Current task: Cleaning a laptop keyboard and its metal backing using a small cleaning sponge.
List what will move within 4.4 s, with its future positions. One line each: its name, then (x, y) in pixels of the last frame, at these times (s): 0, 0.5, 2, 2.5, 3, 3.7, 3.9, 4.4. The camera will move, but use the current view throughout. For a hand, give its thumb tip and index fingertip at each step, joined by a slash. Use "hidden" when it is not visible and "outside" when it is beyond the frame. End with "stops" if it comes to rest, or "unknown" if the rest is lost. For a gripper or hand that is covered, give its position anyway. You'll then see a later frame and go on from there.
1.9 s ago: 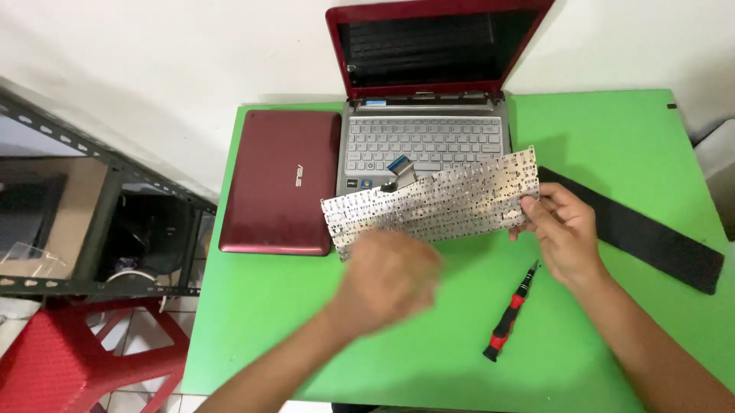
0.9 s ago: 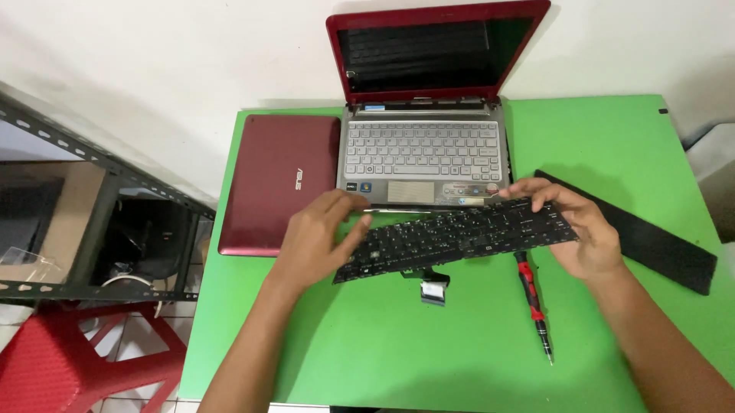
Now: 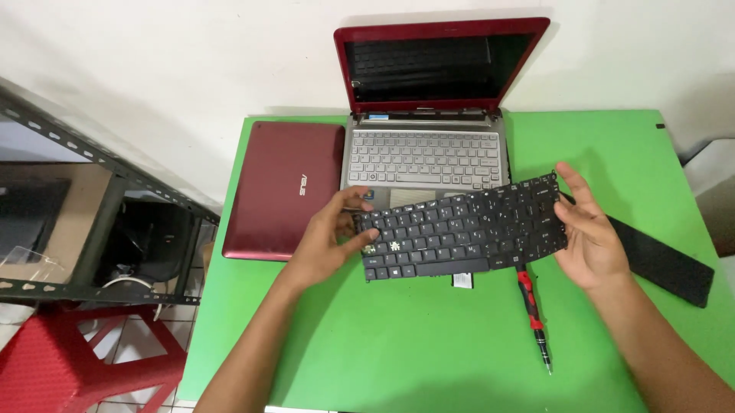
detached black laptop keyboard with metal backing: (462, 232) (440, 233) (418, 244) (457, 264) (451, 255) (413, 281) stops
long black cleaning sponge strip: (634, 251) (634, 251) (634, 251) (608, 228) (606, 251) (542, 274) (531, 284) (542, 266)
left hand: (375, 234)/(368, 191) (346, 204)/(359, 209) (307, 253)/(338, 239) (376, 272)/(384, 266) (409, 268)/(414, 241) (446, 312)/(460, 284) (445, 294)/(447, 279) (446, 296)/(448, 261)
right hand: (558, 210)/(557, 166) (539, 216)/(533, 202) (534, 265)/(531, 260) (576, 225)/(572, 201) (591, 203)/(572, 190) (510, 278)/(478, 264) (474, 324)/(462, 286) (489, 279)/(468, 258)

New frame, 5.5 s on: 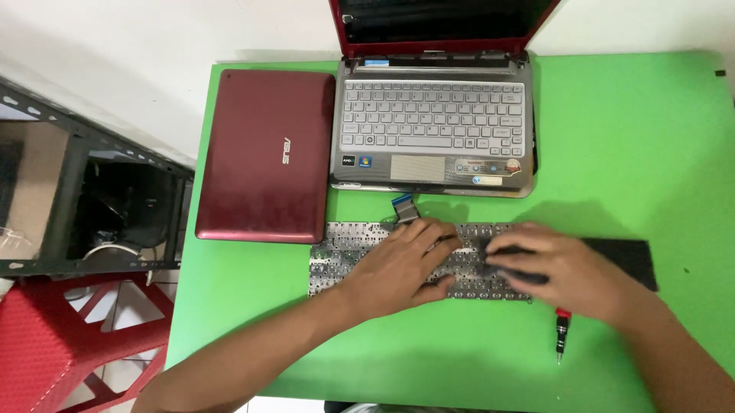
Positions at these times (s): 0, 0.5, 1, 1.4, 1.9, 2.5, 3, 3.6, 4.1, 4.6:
detached black laptop keyboard with metal backing: (419, 260) (419, 259) (422, 260) (422, 258) (445, 288) (449, 290) (444, 282) (458, 310) (458, 305) (454, 303)
long black cleaning sponge strip: (571, 260) (598, 263) (605, 286) (603, 277) (587, 295) (506, 300) (493, 302) (494, 298) (489, 290) (490, 288)
left hand: (456, 284)/(460, 243) (457, 281)/(461, 243) (457, 279)/(461, 242) (460, 278)/(462, 241) (412, 274)/(473, 252) (419, 279)/(421, 230) (404, 251)/(403, 233) (417, 276)/(414, 211) (408, 278)/(423, 252) (405, 274)/(420, 255)
right hand: (503, 280)/(486, 263) (527, 272)/(514, 253) (546, 304)/(531, 296) (529, 284)/(512, 265) (532, 243)/(512, 209) (445, 271)/(430, 237) (430, 269)/(423, 258) (418, 246)/(412, 240) (424, 232)/(418, 218) (429, 222)/(419, 217)

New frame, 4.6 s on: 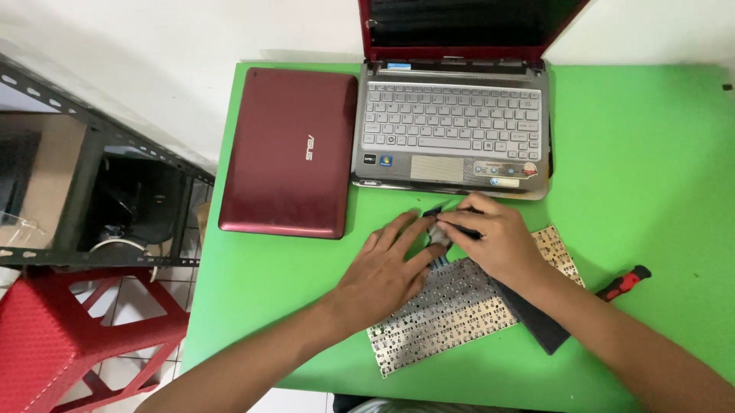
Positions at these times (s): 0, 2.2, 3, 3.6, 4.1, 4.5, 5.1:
detached black laptop keyboard with metal backing: (471, 301) (470, 303) (454, 300) (451, 302) (449, 299) (452, 298) (449, 306)
long black cleaning sponge strip: (505, 287) (529, 254) (530, 265) (538, 292) (530, 265) (527, 253) (519, 245)
red and black screwdriver: (608, 293) (710, 192) (551, 216) stops
left hand: (422, 271)/(437, 253) (410, 277)/(441, 251) (408, 272)/(433, 252) (409, 264)/(423, 255) (409, 270)/(419, 259) (411, 267)/(442, 244) (416, 279)/(445, 245)
right hand: (446, 222)/(436, 216) (685, 212)/(675, 183) (455, 234)/(440, 210) (456, 256)/(445, 246) (447, 215)/(440, 208) (450, 224)/(442, 209) (440, 227)/(432, 214)

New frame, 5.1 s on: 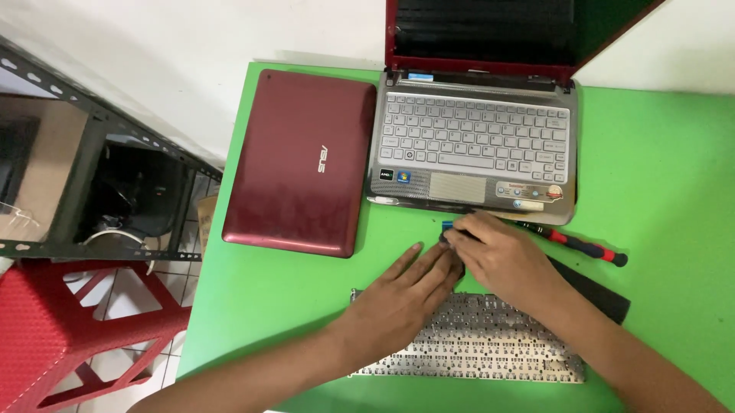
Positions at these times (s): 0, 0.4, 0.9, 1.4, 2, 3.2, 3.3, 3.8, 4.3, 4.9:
long black cleaning sponge strip: (542, 275) (538, 273) (536, 270) (550, 282) (542, 283) (539, 297) (539, 297) (521, 301) (543, 288) (548, 282)
left hand: (429, 303)/(463, 269) (424, 307)/(457, 267) (423, 302)/(456, 266) (440, 267)/(445, 231) (440, 268)/(445, 227) (436, 301)/(443, 226) (436, 303)/(443, 226) (432, 306)/(444, 224) (438, 308)/(442, 224) (440, 310)/(438, 224)
right hand: (456, 248)/(449, 234) (459, 248)/(447, 236) (455, 235)/(446, 224) (464, 230)/(461, 224) (454, 249)/(455, 247) (453, 280)/(457, 281) (453, 275)/(457, 276) (437, 286)/(435, 285) (463, 276)/(463, 274) (462, 263)/(461, 262)

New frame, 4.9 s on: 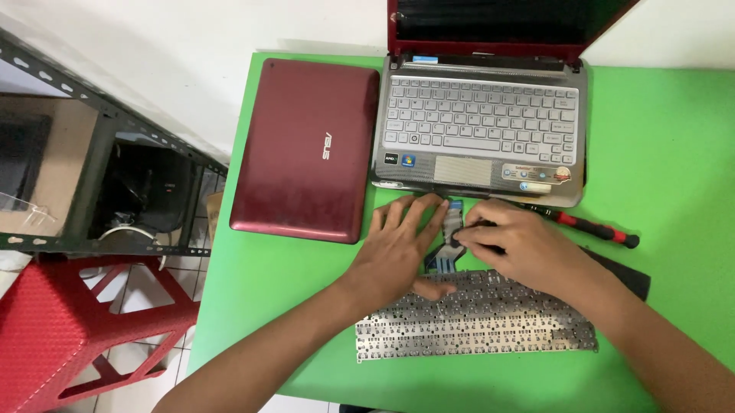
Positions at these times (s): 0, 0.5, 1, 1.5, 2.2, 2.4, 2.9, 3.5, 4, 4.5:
long black cleaning sponge strip: (556, 264) (555, 262) (550, 266) (546, 269) (540, 266) (541, 264) (553, 258) (552, 258) stops
left hand: (446, 294)/(444, 208) (450, 288)/(451, 231) (449, 284)/(448, 231) (449, 283)/(447, 228) (445, 284)/(448, 224) (446, 285)/(447, 220) (441, 288)/(446, 226) (445, 292)/(447, 234) (443, 291)/(442, 243) (443, 290)/(446, 241)
right hand: (469, 247)/(467, 246) (468, 245)/(471, 247) (464, 256)/(467, 258) (459, 255)/(462, 255) (455, 246)/(455, 247) (453, 239)/(457, 238) (467, 229)/(467, 229) (466, 223)/(468, 227) (459, 229)/(455, 228) (463, 217)/(459, 214)

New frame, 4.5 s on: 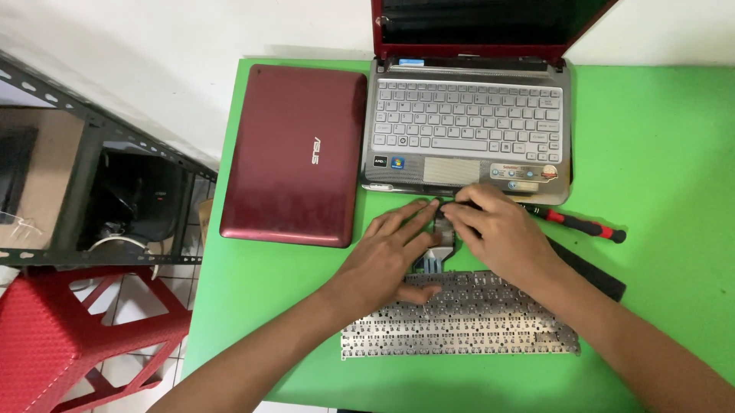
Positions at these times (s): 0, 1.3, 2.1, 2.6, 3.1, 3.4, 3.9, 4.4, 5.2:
detached black laptop keyboard with metal backing: (457, 313) (458, 313) (456, 310) (445, 296) (434, 283) (433, 281) (430, 279) stops
long black cleaning sponge strip: (537, 254) (543, 259) (544, 273) (631, 315) (644, 308) (643, 310) (651, 307) (641, 308) (642, 302)
left hand: (435, 291)/(437, 243) (437, 291)/(434, 241) (438, 288)/(439, 232) (428, 282)/(482, 272) (492, 319)/(509, 278) (491, 320)/(508, 278) (492, 310)/(506, 269) stops
right hand: (453, 217)/(449, 214) (460, 242)/(456, 244) (465, 258)/(464, 260) (534, 279)/(523, 267) (544, 266)/(536, 245) (538, 281)/(530, 269) (537, 285)/(533, 277) (533, 260)/(534, 253) (536, 255)/(536, 253)

